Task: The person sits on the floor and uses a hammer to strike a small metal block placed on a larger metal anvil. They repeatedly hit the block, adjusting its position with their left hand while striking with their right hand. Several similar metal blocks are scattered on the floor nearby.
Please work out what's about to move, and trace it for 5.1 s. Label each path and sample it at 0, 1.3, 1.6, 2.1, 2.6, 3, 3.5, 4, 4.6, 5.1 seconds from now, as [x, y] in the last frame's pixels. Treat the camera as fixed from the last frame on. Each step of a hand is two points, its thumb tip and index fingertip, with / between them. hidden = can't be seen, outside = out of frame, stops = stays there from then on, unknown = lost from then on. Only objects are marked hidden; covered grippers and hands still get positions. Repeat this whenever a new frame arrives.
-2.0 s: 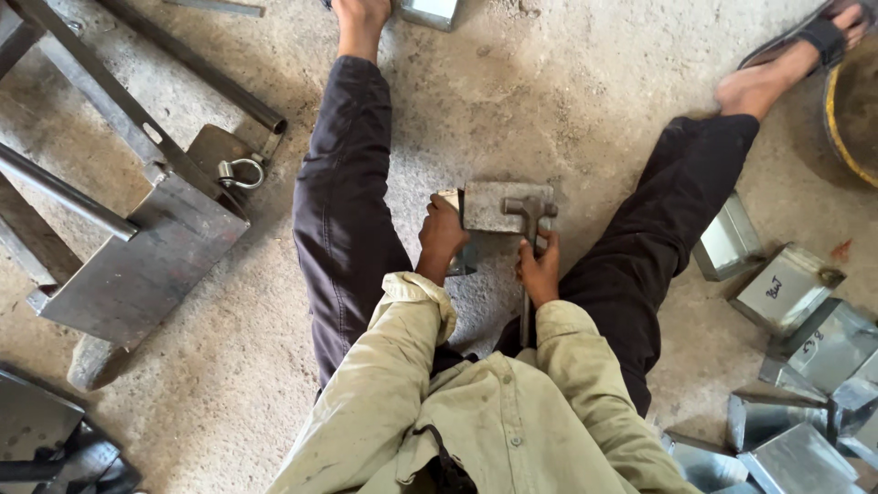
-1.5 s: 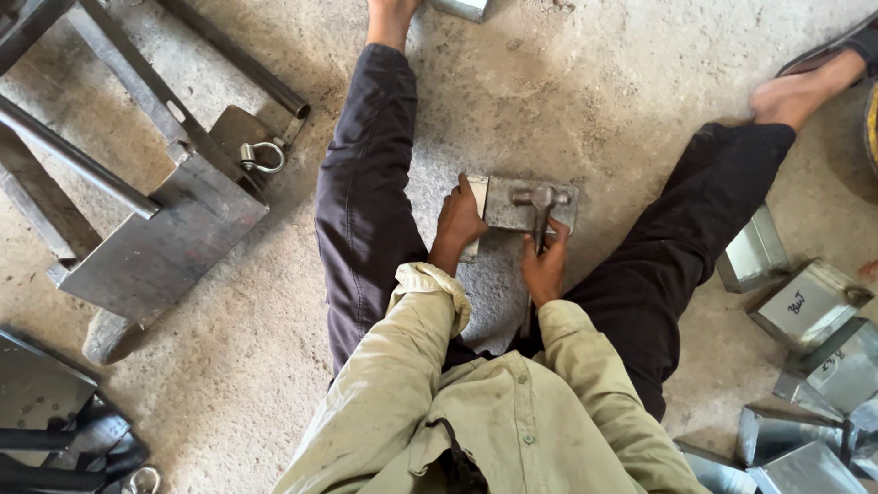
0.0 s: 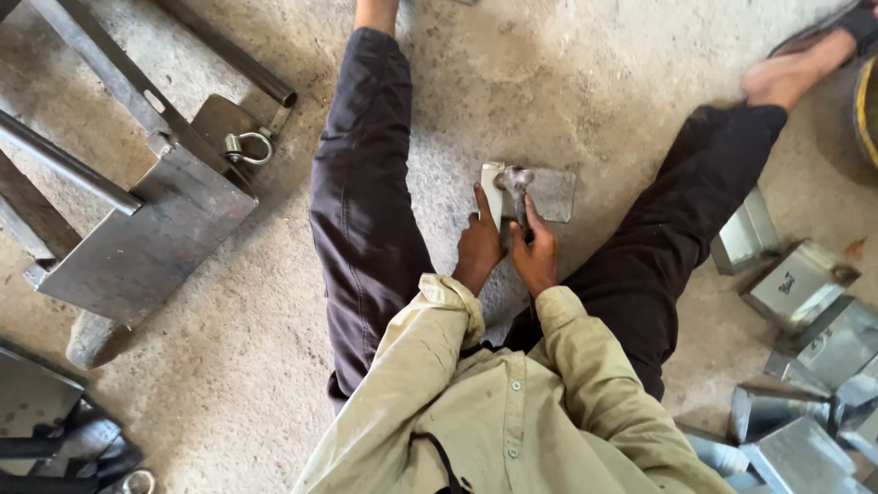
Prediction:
ball-peen hammer: [520, 209] [509, 186] [528, 183] [518, 181] [561, 220] [564, 224] [581, 225] [641, 202] [605, 202] [577, 221]
small sheet-metal box: [492, 202] [495, 205] [493, 203] [490, 203] [480, 189] [475, 178] [481, 153] [507, 177] [508, 187] [503, 181]
left hand: [508, 236]/[471, 185] [504, 253]/[472, 189] [506, 257]/[471, 190] [501, 253]/[469, 190] [491, 212]/[461, 171] [465, 188]/[464, 165] [472, 160]/[487, 135] [517, 173]/[527, 156] [515, 168]/[523, 151] [537, 199]/[525, 180]
right hand: [514, 222]/[531, 193] [515, 197]/[522, 165] [529, 198]/[540, 168] [515, 204]/[525, 172] [553, 230]/[564, 206] [558, 231]/[566, 212] [575, 226]/[584, 210] [618, 224]/[654, 191] [594, 216]/[616, 184] [567, 239]/[590, 208]

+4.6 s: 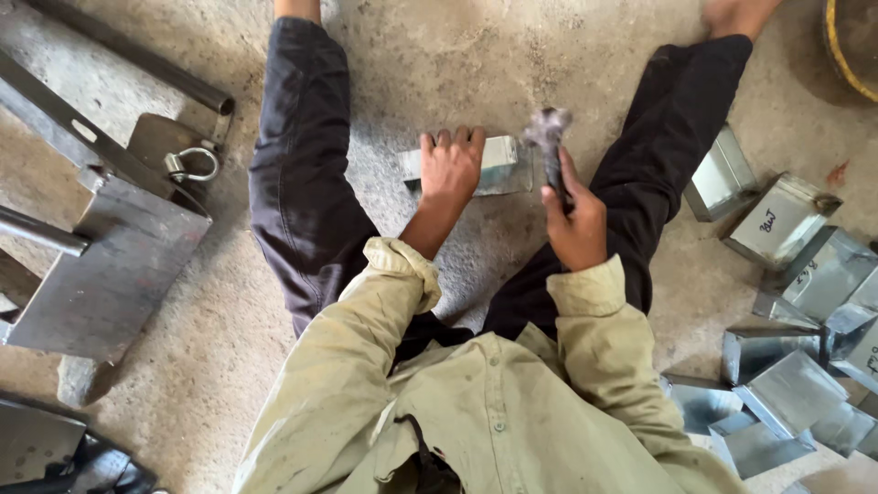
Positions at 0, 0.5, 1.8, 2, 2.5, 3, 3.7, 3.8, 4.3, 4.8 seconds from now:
ball-peen hammer: [554, 165] [538, 184] [546, 205] [549, 226] [567, 246] [524, 222] [552, 211] [556, 213] stops
small sheet-metal box: [460, 159] [454, 153] [453, 172] [457, 172] [515, 134] [506, 148] [404, 165] [387, 171] [383, 190] [430, 177]
left hand: [463, 137]/[468, 117] [492, 167]/[478, 148] [503, 137]/[482, 157] [492, 133]/[484, 149] [465, 142]/[478, 139] [463, 144]/[474, 158] [423, 134]/[418, 130] [428, 139]/[424, 136] [450, 234]/[433, 215] [463, 219]/[472, 170]
right hand: [545, 182]/[564, 143] [530, 205]/[549, 168] [539, 225]/[555, 189] [538, 250]/[560, 211] [542, 267]/[580, 249] [522, 247]/[532, 219] [545, 228]/[557, 204] stops

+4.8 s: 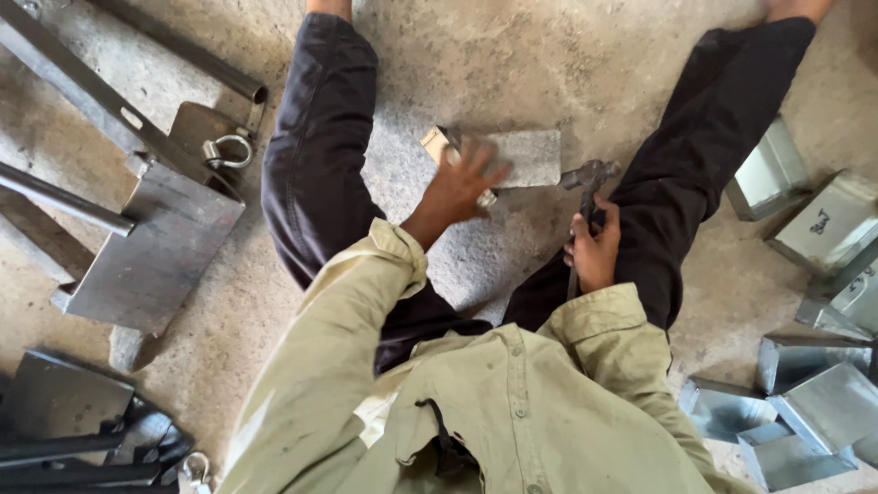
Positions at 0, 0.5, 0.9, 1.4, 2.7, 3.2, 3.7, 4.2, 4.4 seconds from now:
ball-peen hammer: [586, 209] [573, 200] [524, 177] [494, 192] [508, 191] [547, 175] [560, 171] [551, 172] [544, 177]
small sheet-metal box: [457, 166] [469, 133] [477, 136] [474, 131] [479, 134] [461, 129] [441, 148] [475, 178] [464, 175]
left hand: [487, 210]/[499, 160] [461, 136]/[455, 115] [467, 134]/[461, 116] [465, 136]/[461, 117] [469, 138]/[464, 122] [470, 123]/[434, 110] [457, 159]/[443, 117] [488, 171]/[447, 133] [476, 166]/[435, 132]
right hand: [574, 216]/[590, 196] [558, 216]/[580, 189] [523, 201]/[532, 167] [508, 207]/[505, 178] [511, 210]/[516, 181] [540, 193]/[545, 176] [555, 184]/[550, 182] [542, 189]/[546, 171] [537, 192]/[540, 174]

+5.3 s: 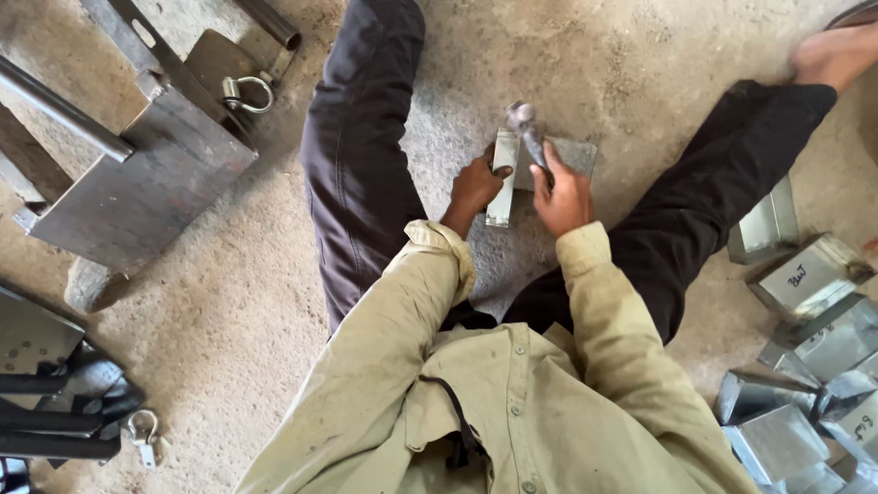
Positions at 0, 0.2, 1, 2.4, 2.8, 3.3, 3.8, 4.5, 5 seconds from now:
ball-peen hammer: [535, 147] [546, 143] [545, 141] [594, 181] [662, 182] [631, 174] [657, 213] [586, 175] [633, 208]
small sheet-metal box: [502, 178] [503, 174] [503, 179] [485, 126] [526, 155] [531, 152] [577, 146] [580, 151] [488, 124]
left hand: [509, 165]/[496, 135] [509, 166]/[497, 143] [512, 167]/[499, 151] [471, 136]/[481, 111] [517, 151]/[542, 130] [528, 151]/[547, 129] [538, 165]/[532, 133] [540, 164]/[535, 137] [476, 132]/[448, 91]
right hand: [534, 164]/[546, 136] [540, 164]/[556, 138] [538, 161]/[553, 136] [583, 196]/[590, 179] [639, 205]/[657, 178] [622, 202]/[660, 169] [626, 265]/[680, 221] [579, 210]/[596, 177] [618, 233]/[642, 205]

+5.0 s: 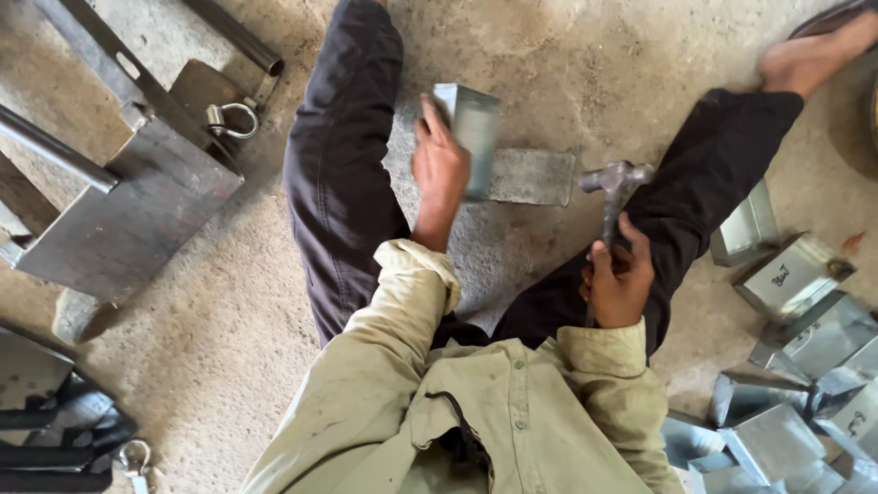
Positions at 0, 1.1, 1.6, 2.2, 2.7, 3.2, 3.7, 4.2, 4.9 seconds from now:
ball-peen hammer: [609, 220] [552, 215] [554, 212] [546, 177] [519, 151] [514, 146] [526, 147] [519, 164] [570, 188]
small sheet-metal box: [466, 141] [458, 174] [483, 173] [485, 175] [487, 175] [486, 178] [485, 176] [480, 182] [455, 155]
left hand: [455, 149]/[425, 110] [459, 182]/[443, 145] [475, 190]/[464, 143] [490, 214]/[478, 164] [492, 215]/[480, 165] [493, 214]/[479, 164] [493, 216]/[478, 165] [491, 218]/[475, 166] [444, 170]/[423, 126]
right hand: [596, 244]/[618, 216] [544, 241]/[555, 214] [545, 239]/[557, 212] [535, 209]/[553, 185] [518, 173]/[524, 151] [517, 172]/[519, 151] [524, 174]/[529, 152] [521, 184]/[526, 167] [565, 210]/[572, 195]

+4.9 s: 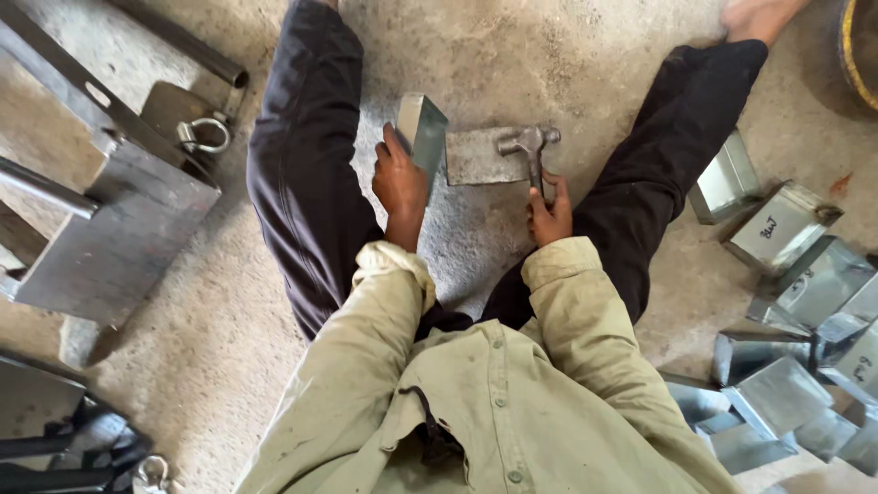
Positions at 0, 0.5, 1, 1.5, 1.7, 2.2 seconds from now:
ball-peen hammer: [535, 169] [548, 171] [561, 177] [548, 185] [554, 195] [523, 220]
small sheet-metal box: [418, 148] [457, 146] [464, 132] [466, 135] [467, 141] [520, 142]
left hand: [410, 163]/[383, 123] [437, 137]/[432, 116] [467, 129]/[461, 130] [496, 115]/[481, 125] [489, 106]/[480, 125] [474, 145]/[476, 143]
right hand: [533, 191]/[539, 176] [539, 195]/[551, 178] [543, 206]/[566, 182] [540, 217]/[565, 192] [537, 229]/[563, 197] [521, 260]/[543, 237]

